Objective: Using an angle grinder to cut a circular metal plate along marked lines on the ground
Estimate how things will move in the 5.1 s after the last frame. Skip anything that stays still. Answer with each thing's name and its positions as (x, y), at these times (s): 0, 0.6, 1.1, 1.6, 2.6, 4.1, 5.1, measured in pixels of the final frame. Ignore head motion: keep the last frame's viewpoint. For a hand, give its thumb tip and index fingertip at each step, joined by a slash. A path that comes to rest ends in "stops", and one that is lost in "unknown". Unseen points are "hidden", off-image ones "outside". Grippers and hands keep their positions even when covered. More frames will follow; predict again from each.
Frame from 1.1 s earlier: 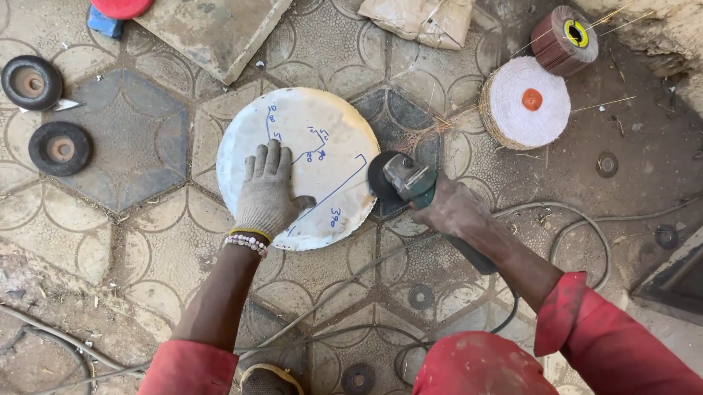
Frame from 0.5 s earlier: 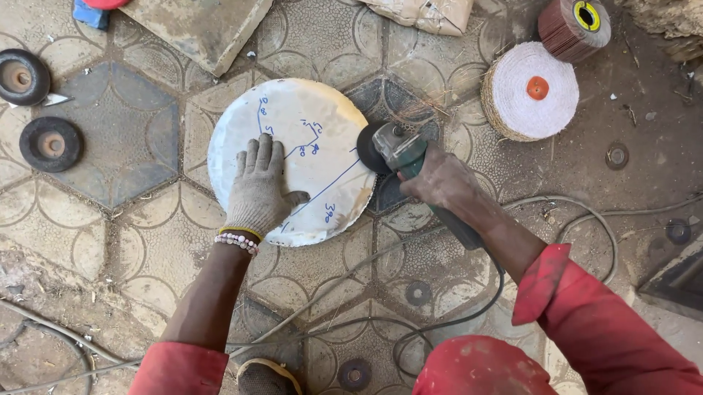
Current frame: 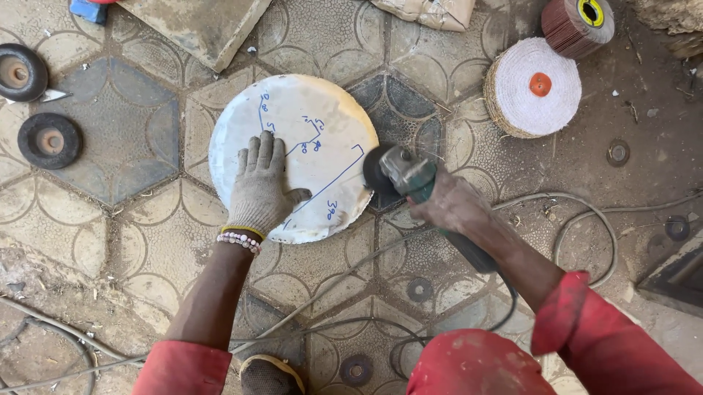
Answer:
green angle grinder: (423, 184) (408, 158) (408, 195) (409, 213) (407, 211) (408, 170) (436, 235)
left hand: (314, 193)/(279, 142) (314, 193)/(278, 141) (314, 192)/(278, 141) (313, 191)/(277, 141) (311, 191)/(275, 141) (312, 191)/(277, 142) (274, 175)/(236, 144)
right hand: (403, 208)/(421, 176) (394, 184)/(412, 154) (392, 221)/(409, 188) (391, 236)/(407, 203) (387, 255)/(402, 226) (390, 197)/(407, 168) (409, 250)/(426, 228)

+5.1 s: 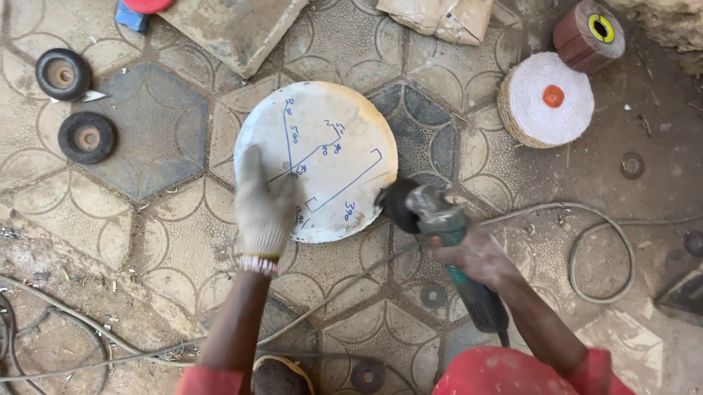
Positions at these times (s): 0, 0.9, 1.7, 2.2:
green angle grinder: (450, 236) (481, 231) (475, 159) (470, 171)
round metal plate with blue markings: (316, 161) (341, 139) (363, 140) (370, 138)
left hand: (292, 176)/(257, 146) (237, 117)/(256, 135) (293, 97)/(288, 118) (277, 91)/(278, 122)
right hand: (423, 250)/(440, 230) (458, 241)/(459, 222) (445, 161)/(458, 145) (460, 169)/(461, 154)

